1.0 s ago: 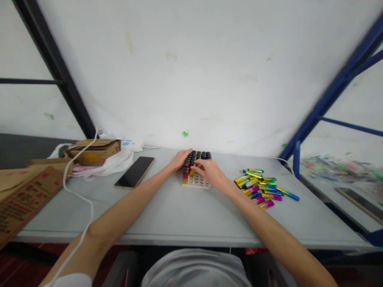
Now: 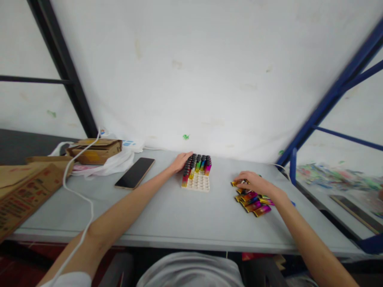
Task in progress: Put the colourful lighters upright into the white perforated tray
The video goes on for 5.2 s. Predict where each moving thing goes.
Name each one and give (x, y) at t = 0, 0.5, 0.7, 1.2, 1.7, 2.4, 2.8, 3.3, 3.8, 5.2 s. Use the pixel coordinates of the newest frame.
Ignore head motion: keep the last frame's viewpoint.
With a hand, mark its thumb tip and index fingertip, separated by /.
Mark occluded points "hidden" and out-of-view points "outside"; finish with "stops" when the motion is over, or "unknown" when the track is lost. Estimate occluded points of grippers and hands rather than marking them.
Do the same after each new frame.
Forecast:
gold lighter: (239, 183) (224, 154) (218, 164) (209, 173) (208, 176) (196, 176) (192, 177) stops
green and gold lighter: (248, 177) (248, 177) (248, 177) (248, 177) (248, 177) (248, 177) (248, 177) (247, 175) (246, 173) (212, 173)
right hand: (237, 185)/(234, 185) (225, 153)/(221, 156) (217, 157)/(216, 163) (204, 167)/(208, 179) (203, 172)/(208, 181) (198, 173)/(202, 181) (193, 176)/(196, 180) (224, 167)/(223, 170) (242, 173)/(241, 172) (211, 165)/(210, 178)

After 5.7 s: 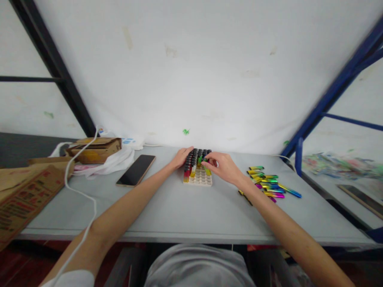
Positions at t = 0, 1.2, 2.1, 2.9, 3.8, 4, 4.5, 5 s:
green and gold lighter: (207, 167) (199, 163) stops
pile of colourful lighters: (266, 184) (266, 184) (260, 190) (242, 188) stops
green and gold lighter: hidden hidden hidden (233, 163) (224, 148) (218, 157) (219, 165) (215, 162)
right hand: (203, 163)/(205, 162) (225, 151)/(225, 155) (253, 175)/(252, 166) (236, 165)/(231, 158) (223, 145)/(222, 151) (218, 150)/(214, 157) (216, 157)/(219, 169) (215, 153)/(207, 158)

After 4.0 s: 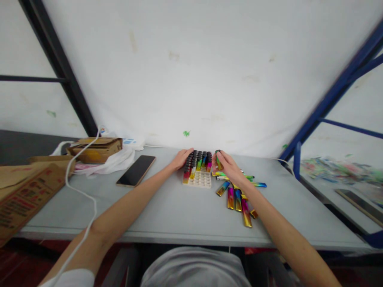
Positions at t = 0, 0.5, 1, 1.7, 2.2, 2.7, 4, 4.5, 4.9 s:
green and gold lighter: (218, 159) (218, 167) (215, 164) (199, 167) stops
green and gold lighter: hidden hidden hidden hidden hidden (229, 172) (215, 165) (217, 170) (215, 170)
right hand: (218, 152)/(214, 159) (216, 159)/(219, 171) (215, 155)/(207, 160) (198, 167)/(201, 168) (208, 161)/(210, 166) (223, 175)/(221, 174) (212, 164)/(207, 161) (208, 165)/(215, 176) (207, 167)/(212, 175)

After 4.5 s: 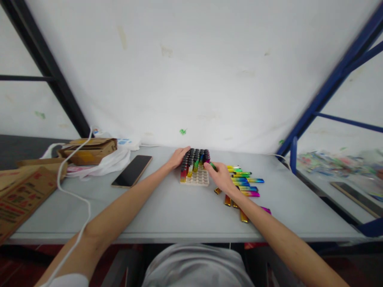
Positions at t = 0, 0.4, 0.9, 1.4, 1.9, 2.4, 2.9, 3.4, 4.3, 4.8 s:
green and gold lighter: (214, 167) (212, 168) (203, 173) (196, 169) stops
gold lighter: (220, 177) (220, 177) (220, 177) (220, 177) (220, 177) (220, 177) (222, 176) (218, 165) (215, 166) (210, 168)
right hand: (205, 163)/(213, 174) (204, 165)/(209, 172) (201, 166)/(207, 174) (196, 167)/(201, 172) (196, 170)/(200, 171) (221, 158)/(225, 168) (219, 181)/(216, 178) (215, 162)/(213, 164) (213, 158)/(218, 170) (209, 159)/(202, 165)

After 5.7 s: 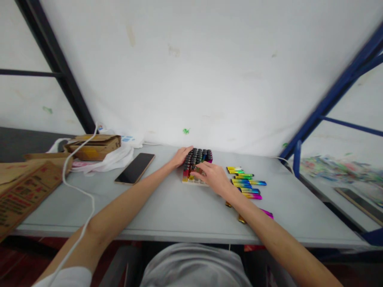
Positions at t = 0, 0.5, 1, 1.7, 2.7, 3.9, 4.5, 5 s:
blue and gold lighter: (224, 189) (224, 189) (224, 189) (224, 189) (226, 162) (221, 159) (206, 160) (205, 161)
right hand: (191, 173)/(195, 172) (229, 157)/(224, 153) (235, 156)/(232, 153) (232, 168)/(228, 168) (223, 161)/(221, 159) (216, 157)/(214, 164) (205, 159)/(205, 157) (203, 158)/(203, 154)

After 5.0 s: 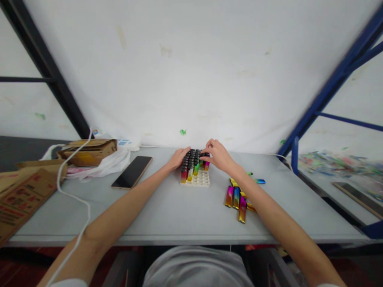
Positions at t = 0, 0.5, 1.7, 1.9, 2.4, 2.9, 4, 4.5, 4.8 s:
blue and gold lighter: hidden hidden (238, 180) (236, 177) (231, 154) (221, 162) (215, 162) (204, 164) (202, 164)
right hand: (201, 159)/(201, 154) (202, 160)/(201, 157) (242, 180)/(240, 179) (240, 181)/(237, 179) (234, 154)/(232, 155) (218, 154)/(215, 157) (216, 155)/(209, 157) (205, 166)/(203, 163) (203, 166)/(201, 163)

